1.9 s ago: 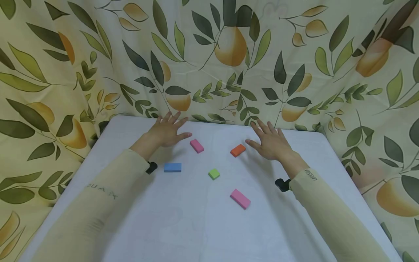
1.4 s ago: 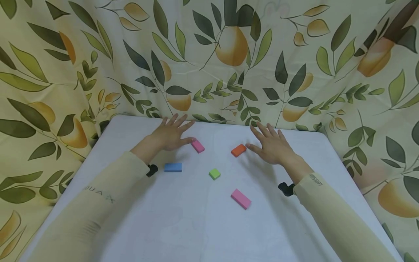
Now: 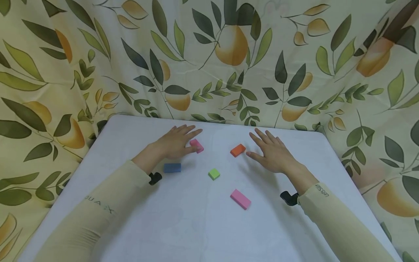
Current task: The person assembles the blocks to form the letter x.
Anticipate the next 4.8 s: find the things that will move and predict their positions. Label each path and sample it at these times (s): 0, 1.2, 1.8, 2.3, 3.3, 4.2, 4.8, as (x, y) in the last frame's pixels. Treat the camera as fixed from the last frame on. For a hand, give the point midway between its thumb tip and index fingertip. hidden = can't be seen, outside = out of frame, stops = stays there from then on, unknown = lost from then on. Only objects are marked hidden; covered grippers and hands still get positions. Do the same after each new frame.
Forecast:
left hand: (208, 139) (212, 143) (215, 147) (216, 149) (216, 154) (216, 157) (219, 161)

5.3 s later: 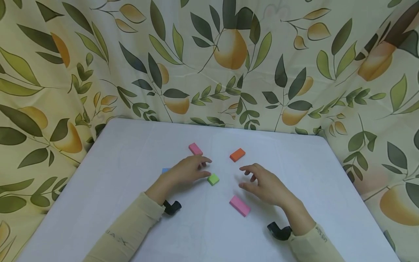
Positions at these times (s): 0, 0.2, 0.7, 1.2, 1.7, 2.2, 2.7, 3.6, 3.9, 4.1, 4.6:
right hand: (248, 178) (248, 182) (246, 189) (244, 196) (243, 200) (243, 201) (244, 202) (242, 200) stops

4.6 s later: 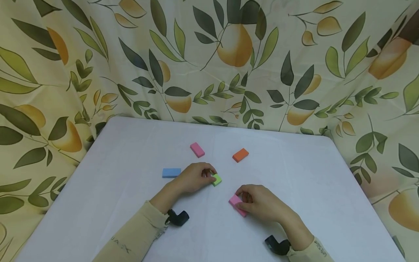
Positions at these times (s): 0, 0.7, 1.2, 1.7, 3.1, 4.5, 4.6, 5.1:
pink rectangular block: (238, 205) (237, 204) (236, 203) (236, 202) (235, 202) (232, 199) stops
right hand: (243, 201) (243, 200) (242, 199) (241, 199) (240, 197) (238, 195) stops

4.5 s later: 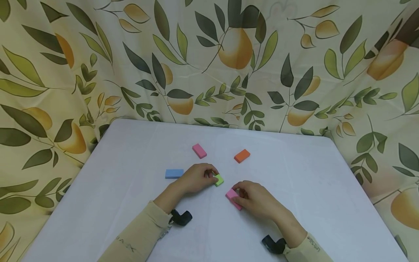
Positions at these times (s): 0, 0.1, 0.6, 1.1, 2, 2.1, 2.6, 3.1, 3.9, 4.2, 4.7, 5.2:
pink rectangular block: (234, 199) (234, 199) (234, 198) (233, 198) (232, 196) (232, 196) (231, 196) (231, 195) stops

